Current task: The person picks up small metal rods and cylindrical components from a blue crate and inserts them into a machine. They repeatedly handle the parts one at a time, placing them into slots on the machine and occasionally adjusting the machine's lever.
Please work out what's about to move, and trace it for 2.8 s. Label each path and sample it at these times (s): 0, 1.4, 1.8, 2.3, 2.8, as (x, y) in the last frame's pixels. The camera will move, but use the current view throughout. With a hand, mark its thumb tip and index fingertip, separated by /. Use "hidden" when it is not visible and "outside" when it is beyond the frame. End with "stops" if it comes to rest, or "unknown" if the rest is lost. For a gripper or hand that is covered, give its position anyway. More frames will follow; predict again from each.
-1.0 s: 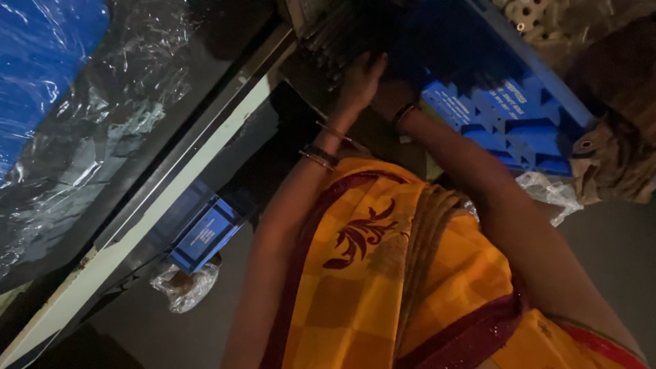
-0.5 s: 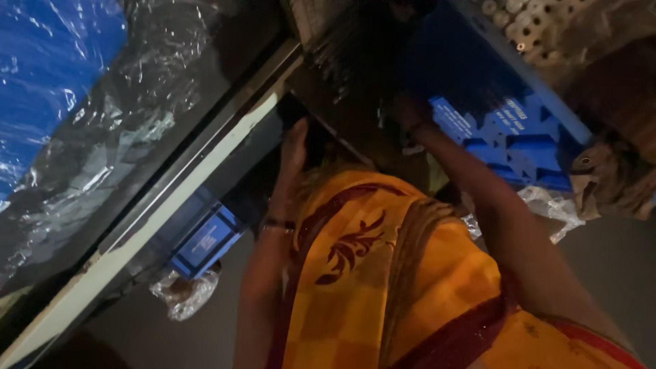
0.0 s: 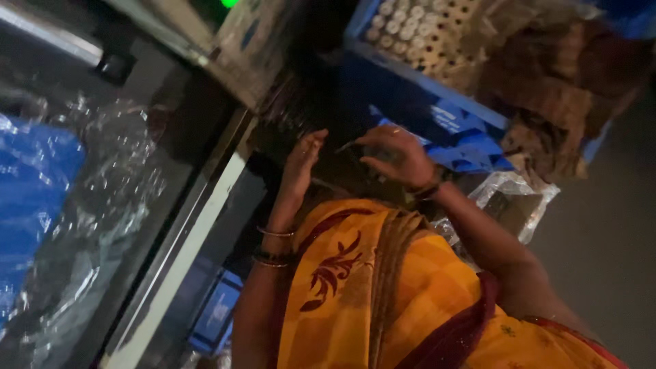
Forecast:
brown cloth rag: (554, 90) (438, 100) (564, 38) (467, 102) hidden
left hand: (314, 142)/(323, 133) (450, 181)/(455, 134) (324, 177)/(327, 145) (160, 247)/(147, 231) outside
right hand: (365, 164)/(361, 143) (481, 101)/(481, 84) (564, 27)/(583, 5) (271, 87)/(261, 55) unknown

